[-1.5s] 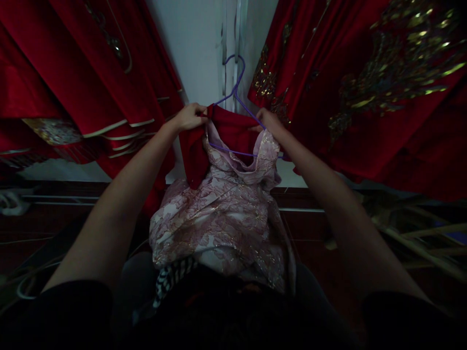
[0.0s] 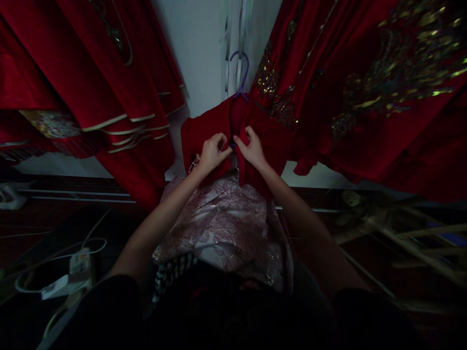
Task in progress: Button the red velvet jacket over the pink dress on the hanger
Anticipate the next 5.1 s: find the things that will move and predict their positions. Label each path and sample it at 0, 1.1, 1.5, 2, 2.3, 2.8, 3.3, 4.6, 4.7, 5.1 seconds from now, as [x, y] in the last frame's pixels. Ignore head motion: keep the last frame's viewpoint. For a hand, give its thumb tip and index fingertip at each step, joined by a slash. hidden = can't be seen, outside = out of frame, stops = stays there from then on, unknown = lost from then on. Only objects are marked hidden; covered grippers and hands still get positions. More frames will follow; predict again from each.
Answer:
left hand: [226, 147]/[223, 144] [231, 153]/[230, 150] [234, 151]/[229, 149] [234, 150]/[233, 149] [234, 152]/[235, 150] [229, 156]/[231, 154] [205, 156]/[204, 157] [210, 160]/[208, 156] stops
right hand: [235, 137]/[239, 137] [235, 150]/[236, 146] [236, 148]/[235, 143] [235, 148]/[238, 142] [236, 151]/[238, 144] [230, 176]/[241, 153] [252, 171]/[257, 161] [213, 163]/[215, 154] [213, 163]/[214, 154] [214, 159]/[214, 152]

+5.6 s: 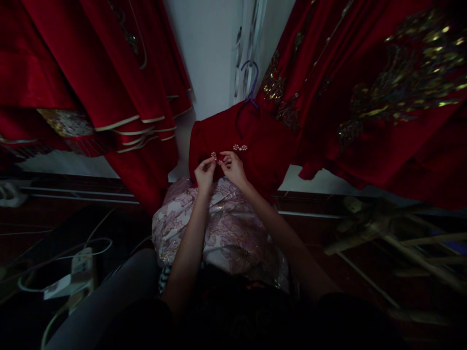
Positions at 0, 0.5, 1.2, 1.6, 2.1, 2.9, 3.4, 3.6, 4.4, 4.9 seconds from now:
left hand: [216, 161]/[215, 158] [215, 163]/[215, 160] [214, 167]/[213, 160] [213, 175]/[213, 172] [209, 176]/[207, 175] [225, 183]/[225, 181] stops
right hand: [221, 162]/[221, 155] [221, 161]/[218, 155] [227, 168]/[223, 162] [242, 184]/[240, 179] [243, 181]/[243, 178] [233, 180]/[234, 178] [232, 176]/[232, 175] [231, 178]/[230, 175] stops

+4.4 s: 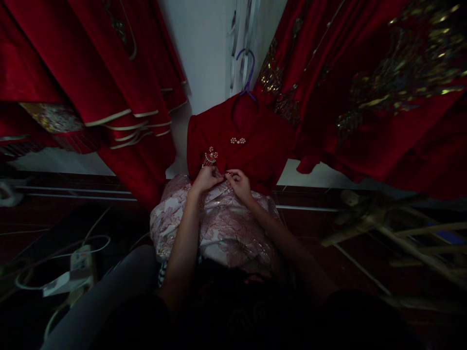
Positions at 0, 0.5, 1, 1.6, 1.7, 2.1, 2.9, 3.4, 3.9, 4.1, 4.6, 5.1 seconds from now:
left hand: [223, 178]/[221, 177] [224, 177]/[221, 177] [220, 177]/[221, 178] [222, 177]/[222, 175] [221, 178]/[221, 176] [226, 178]/[221, 175] [228, 177]/[223, 175] [221, 161]/[217, 157] [213, 154]/[217, 154] [214, 155]/[216, 154] [232, 148]/[234, 145] [241, 143]/[240, 139]
right hand: [227, 174]/[227, 172] [227, 175]/[227, 172] [225, 177]/[228, 171] [222, 173]/[225, 170] [223, 175]/[225, 171] [239, 176]/[240, 172] [233, 186]/[231, 176] [233, 187]/[232, 179] [233, 187]/[233, 181] [234, 187]/[233, 182] [234, 187]/[233, 182] [237, 183]/[237, 178]

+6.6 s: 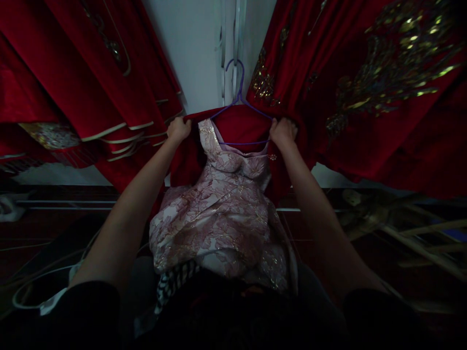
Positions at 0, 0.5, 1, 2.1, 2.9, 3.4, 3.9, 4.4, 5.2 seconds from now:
red velvet jacket: [237, 129] [239, 142] [201, 163] [201, 163] [201, 163] [201, 163] [201, 163] [201, 163] [193, 178]
left hand: [191, 122]/[187, 122] [187, 141]/[187, 147] [207, 123]/[206, 126] [242, 154]/[241, 155] [245, 168]/[243, 169] [243, 148]/[243, 152] [185, 144]/[188, 147] [198, 125]/[198, 130] [199, 171]/[199, 168]
right hand: [274, 116]/[276, 122] [275, 122]/[286, 134] [287, 129]/[283, 134] [284, 143]/[279, 145] [302, 136]/[297, 136] [279, 120]/[275, 122] [283, 116]/[281, 118] [279, 120]/[276, 123] [278, 122]/[276, 127]

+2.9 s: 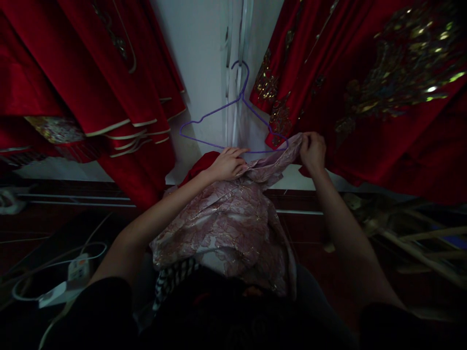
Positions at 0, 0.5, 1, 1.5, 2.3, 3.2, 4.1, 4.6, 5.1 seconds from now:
red velvet jacket: [203, 163] [203, 163] [203, 163] [203, 163] [195, 176] [193, 174] [215, 149] [203, 150] [226, 130]
left hand: [247, 168]/[245, 168] [245, 148]/[245, 151] [188, 142]/[190, 145] [201, 124]/[201, 128] [200, 170]/[200, 166] [198, 163]/[194, 162] [227, 99]/[224, 105] [212, 110]/[212, 114] [208, 114]/[204, 119]
right hand: [305, 137]/[300, 137] [283, 120]/[278, 123] [287, 116]/[284, 119] [282, 120]/[279, 124] [281, 123]/[279, 128] [281, 122]/[277, 127] [271, 117]/[275, 129] unknown

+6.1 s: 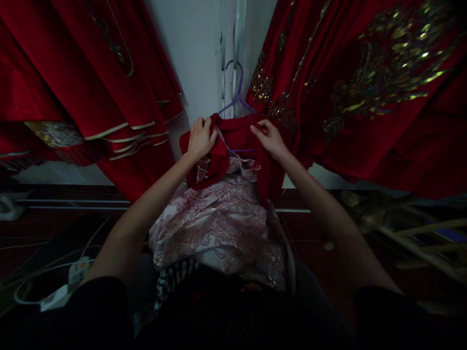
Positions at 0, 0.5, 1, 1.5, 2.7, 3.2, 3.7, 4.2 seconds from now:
red velvet jacket: [235, 137] [233, 146] stops
left hand: [220, 129]/[216, 128] [228, 137]/[225, 145] [225, 150]/[222, 149] [229, 155]/[225, 151] [230, 154]/[232, 150] [216, 153]/[226, 151] [213, 157]/[221, 157] [204, 162]/[201, 162]
right hand: [248, 128]/[254, 130] [227, 141]/[231, 143] [236, 145]/[233, 146] [231, 151]/[233, 148] [230, 150]/[236, 145] [231, 183]/[233, 159] [242, 179]/[237, 169] [218, 169]/[215, 164]

